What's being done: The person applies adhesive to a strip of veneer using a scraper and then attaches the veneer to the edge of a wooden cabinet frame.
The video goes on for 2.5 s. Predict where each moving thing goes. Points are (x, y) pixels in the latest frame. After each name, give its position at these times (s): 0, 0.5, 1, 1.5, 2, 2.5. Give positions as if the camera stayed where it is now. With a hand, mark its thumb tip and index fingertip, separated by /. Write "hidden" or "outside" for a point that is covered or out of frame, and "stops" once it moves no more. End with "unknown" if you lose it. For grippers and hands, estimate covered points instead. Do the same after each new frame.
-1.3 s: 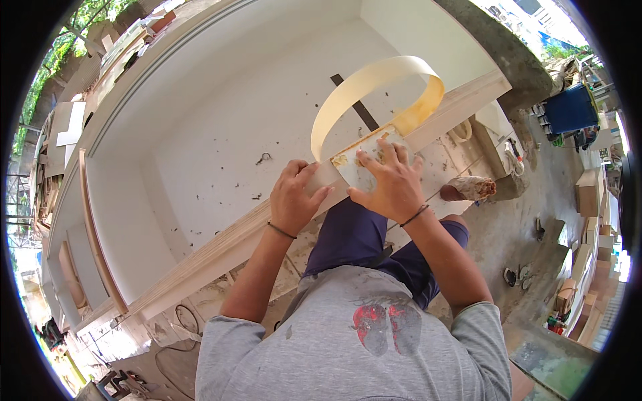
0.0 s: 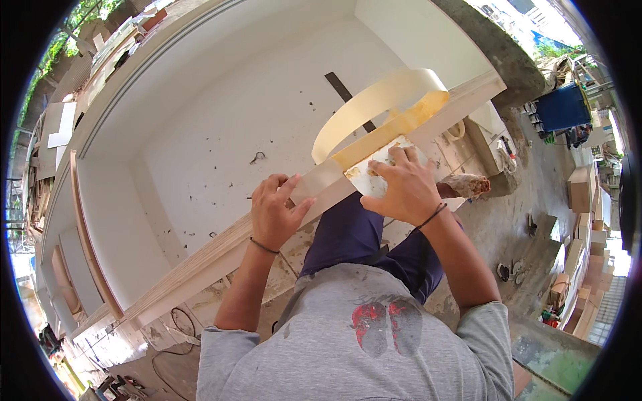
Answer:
curled pale veneer strip: (373, 97) (331, 47) (358, 90) (332, 69) (306, 141) (268, 67)
white glue-stained scraper: (381, 168) (361, 170) (354, 170) (390, 176) (432, 147) (536, 95)
left hand: (309, 202)/(295, 177) (326, 191)/(318, 167) (323, 198)/(311, 174) (305, 173)/(292, 156) (211, 94)/(212, 77) unknown
right hand: (371, 199)/(377, 165) (351, 210)/(354, 169) (345, 204)/(350, 166) (392, 213)/(388, 164) (492, 144)/(438, 122) (559, 118)/(529, 86)

